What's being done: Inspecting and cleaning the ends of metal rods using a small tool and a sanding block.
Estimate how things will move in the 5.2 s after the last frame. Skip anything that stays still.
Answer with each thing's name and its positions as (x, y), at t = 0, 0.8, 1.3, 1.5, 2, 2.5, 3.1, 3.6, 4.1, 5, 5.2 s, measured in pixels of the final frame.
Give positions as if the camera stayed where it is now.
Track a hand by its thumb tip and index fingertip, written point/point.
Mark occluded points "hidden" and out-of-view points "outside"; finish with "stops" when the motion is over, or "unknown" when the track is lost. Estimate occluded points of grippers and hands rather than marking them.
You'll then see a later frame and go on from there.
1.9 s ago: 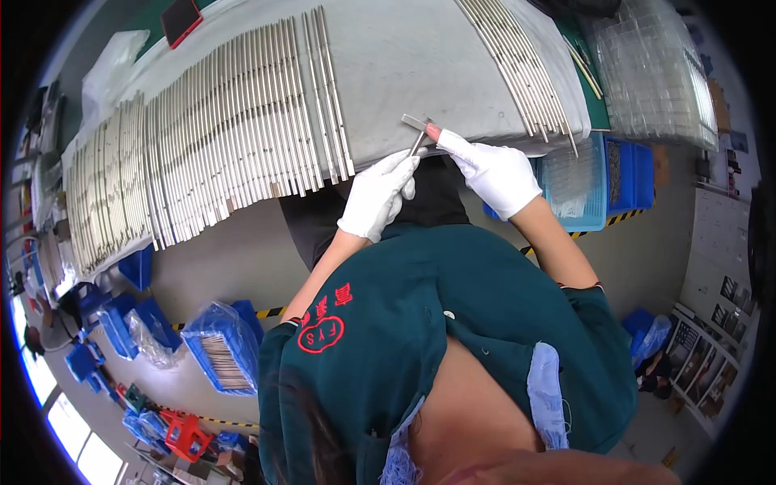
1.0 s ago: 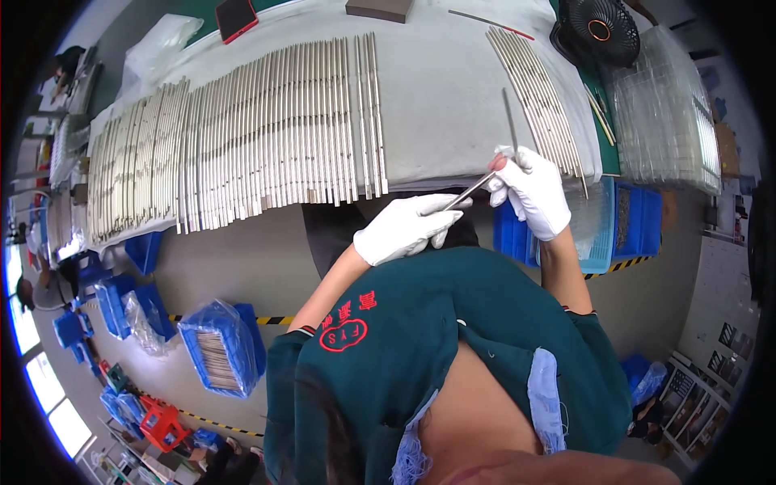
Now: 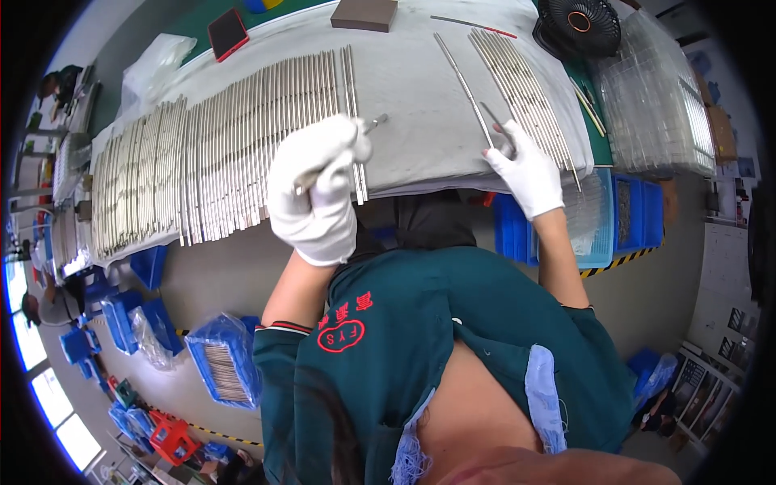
flat metal file with red handle: (502, 127) (508, 90) (431, 49) (444, 43) (468, 151) (447, 167) (450, 162) (453, 174) (445, 162) (462, 174) (439, 165)
steel rod: (468, 90) (486, 79) (385, 46) (382, 41) (433, 54) stops
steel rod: (346, 145) (458, 172) (433, 182) (418, 183) (419, 192) stops
left hand: (364, 151)/(362, 127) (454, 186)/(463, 199) (432, 184)/(443, 196) (420, 180)/(437, 193) (419, 193)/(430, 191) stops
right hand: (490, 151)/(500, 129) (506, 110)/(514, 102) (435, 61)/(437, 42) (458, 66)/(446, 40) (484, 176)/(467, 149) (475, 190)/(445, 161) (480, 190)/(450, 161) (476, 195)/(458, 175) (475, 188)/(453, 164) (480, 196)/(465, 173) (465, 191)/(448, 170)

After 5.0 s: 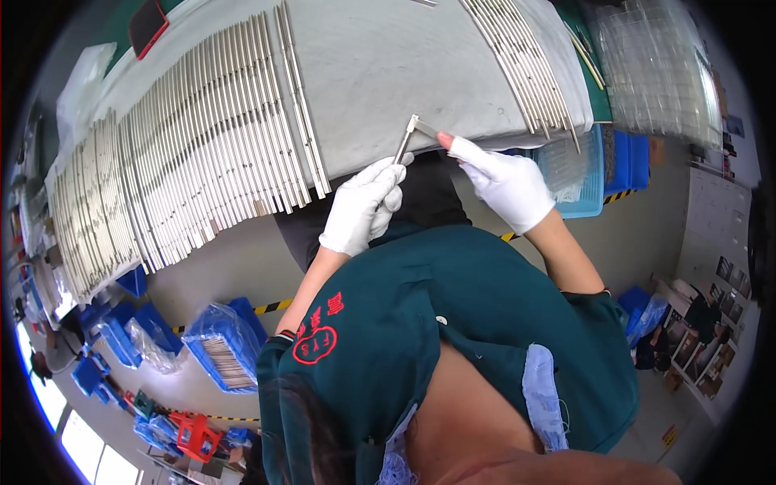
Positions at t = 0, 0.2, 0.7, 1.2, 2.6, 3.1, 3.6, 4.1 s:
flat metal file with red handle: (443, 138) (413, 129) (424, 130) (431, 135) (424, 123) (431, 106) (557, 53) (472, 29)
steel rod: (396, 164) (393, 163) (391, 163) (390, 163) (395, 162) (396, 161) (378, 100) (347, 8)
left hand: (394, 170)/(407, 162) (392, 171)/(406, 162) (390, 169)/(403, 163) (390, 169)/(403, 163) (395, 170)/(405, 161) (396, 169)/(405, 161) (316, 158)/(225, 112) (336, 168)/(331, 132)
right hand: (465, 162)/(445, 137) (447, 157)/(424, 135) (449, 155)/(427, 129) (449, 159)/(432, 133) (440, 171)/(428, 140) (443, 146)/(437, 108) (547, 50)/(515, 54) (476, 16)/(458, 14)

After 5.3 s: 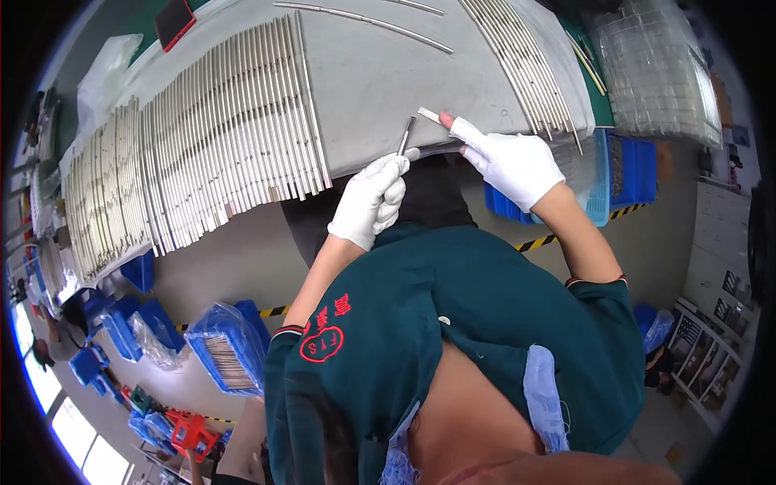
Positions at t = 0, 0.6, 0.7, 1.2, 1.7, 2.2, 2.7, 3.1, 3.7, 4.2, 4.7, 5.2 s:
flat metal file with red handle: (446, 121) (425, 137) (439, 142) (433, 132) (450, 140) (434, 140) (439, 144) (444, 139) (474, 142) (437, 136) (431, 129) (450, 103)
right hand: (477, 146)/(450, 122) (457, 160)/(429, 138) (461, 161)/(439, 144) (458, 157)/(437, 139) (469, 167)/(451, 146) (462, 164)/(434, 147) (456, 168)/(433, 145) (462, 166)/(443, 139) (484, 170)/(468, 147) (447, 177)/(430, 147) (444, 162)/(428, 136) (449, 141)/(437, 119)

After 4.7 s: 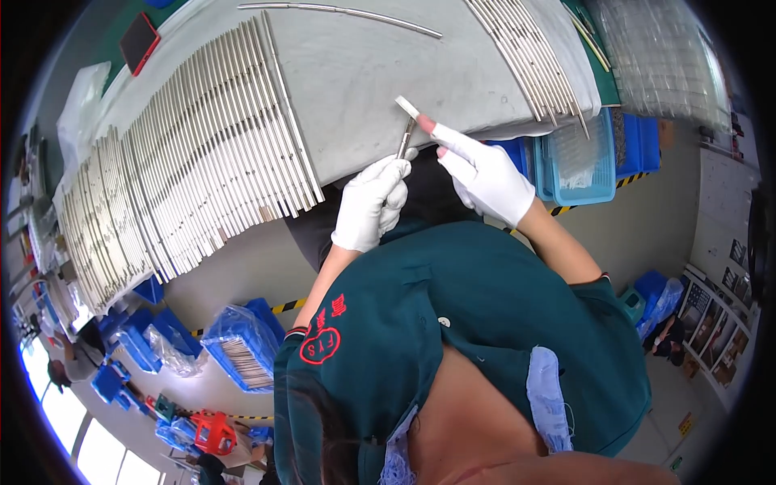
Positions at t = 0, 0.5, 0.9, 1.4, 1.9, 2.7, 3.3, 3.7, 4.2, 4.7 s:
flat metal file with red handle: (424, 121) (442, 92) (516, 88) (461, 11) (424, 39) (449, 102) (414, 133) (395, 122) (426, 131) (431, 137)
steel rod: (400, 159) (404, 167) (387, 159) (345, 3) outside stops
steel rod: (290, 107) (290, 107) (290, 107) (292, 101) (216, 96) (384, 156) (383, 163) stops
left hand: (400, 165)/(412, 158) (406, 173)/(419, 168) (363, 167)/(297, 116) (335, 174)/(324, 138) (242, 71)/(237, 46) (378, 158)/(402, 169) (378, 167)/(400, 161) stops
right hand: (441, 156)/(421, 128) (444, 136)/(430, 110) (497, 75)/(474, 73) (449, 19)/(439, 2) (428, 63)/(412, 33) (473, 133)/(450, 100) (450, 156)/(419, 135) (442, 151)/(405, 131) (449, 154)/(422, 132) (454, 161)/(428, 138)

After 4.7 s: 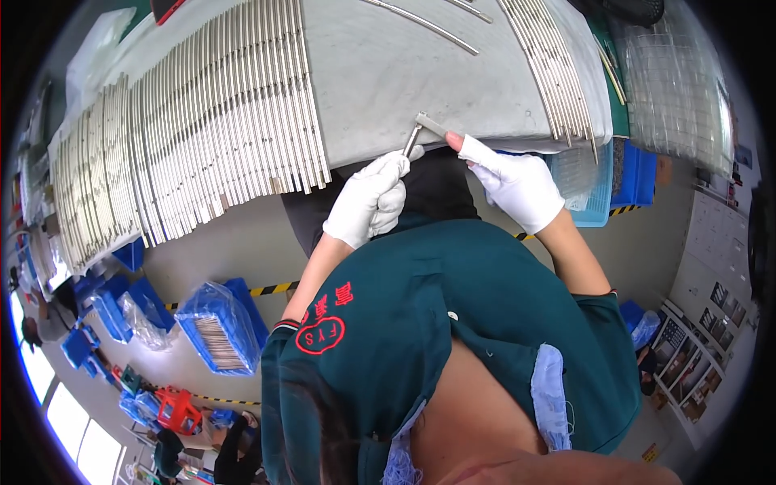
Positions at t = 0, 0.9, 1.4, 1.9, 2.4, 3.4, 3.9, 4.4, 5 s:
flat metal file with red handle: (451, 137) (434, 119) (436, 117) (428, 123) (439, 140) (434, 114) (567, 116) (513, 24) (522, 44)
steel rod: (404, 158) (404, 158) (404, 156) (401, 156) (403, 157) (407, 158) (430, 156) outside hidden
left hand: (395, 161)/(417, 158) (392, 159)/(417, 153) (395, 159)/(417, 154) (393, 158)/(415, 157) (393, 157)/(407, 164) (394, 154)/(419, 152) (385, 167)/(353, 104) (366, 168)/(335, 120) outside
right hand: (469, 164)/(449, 137) (454, 154)/(434, 124) (453, 159)/(435, 123) (444, 166)/(431, 135) (452, 172)/(435, 143) (449, 151)/(436, 115) (558, 97)/(537, 94) (502, 29)/(483, 15) (508, 42)/(492, 24)

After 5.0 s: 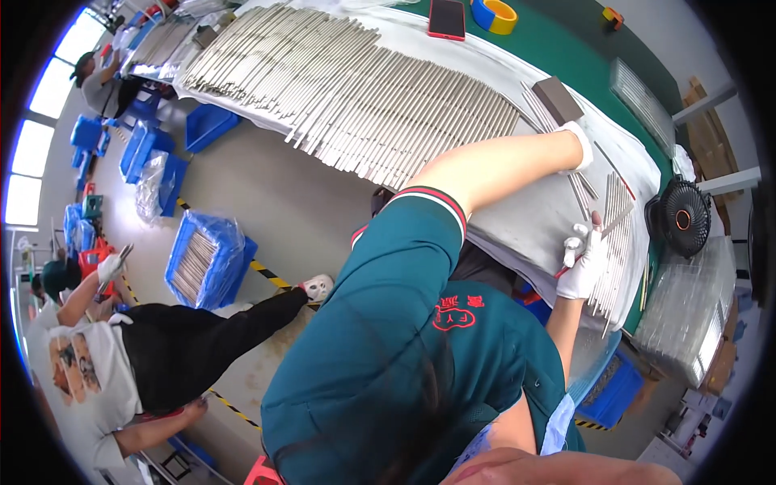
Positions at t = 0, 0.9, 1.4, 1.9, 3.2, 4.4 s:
flat metal file with red handle: (603, 233) (603, 227) (611, 251) (612, 269) (591, 198) (576, 213)
bundle of steel rods: (564, 145) (638, 146) (593, 143) (356, 116) (307, 138) hidden
steel rod: (499, 166) (499, 166) (499, 166) (499, 166) (499, 166) (525, 184)
left hand: (564, 163)/(567, 162) (636, 154)/(651, 151) (603, 161)/(598, 166) (353, 94)/(379, 102) (304, 115)/(316, 114) (520, 235)/(526, 208)
right hand: (597, 226)/(593, 212) (596, 223)/(587, 207) (620, 254)/(588, 243) (617, 265)/(583, 247) (586, 211)/(572, 203) (568, 242)/(573, 214)

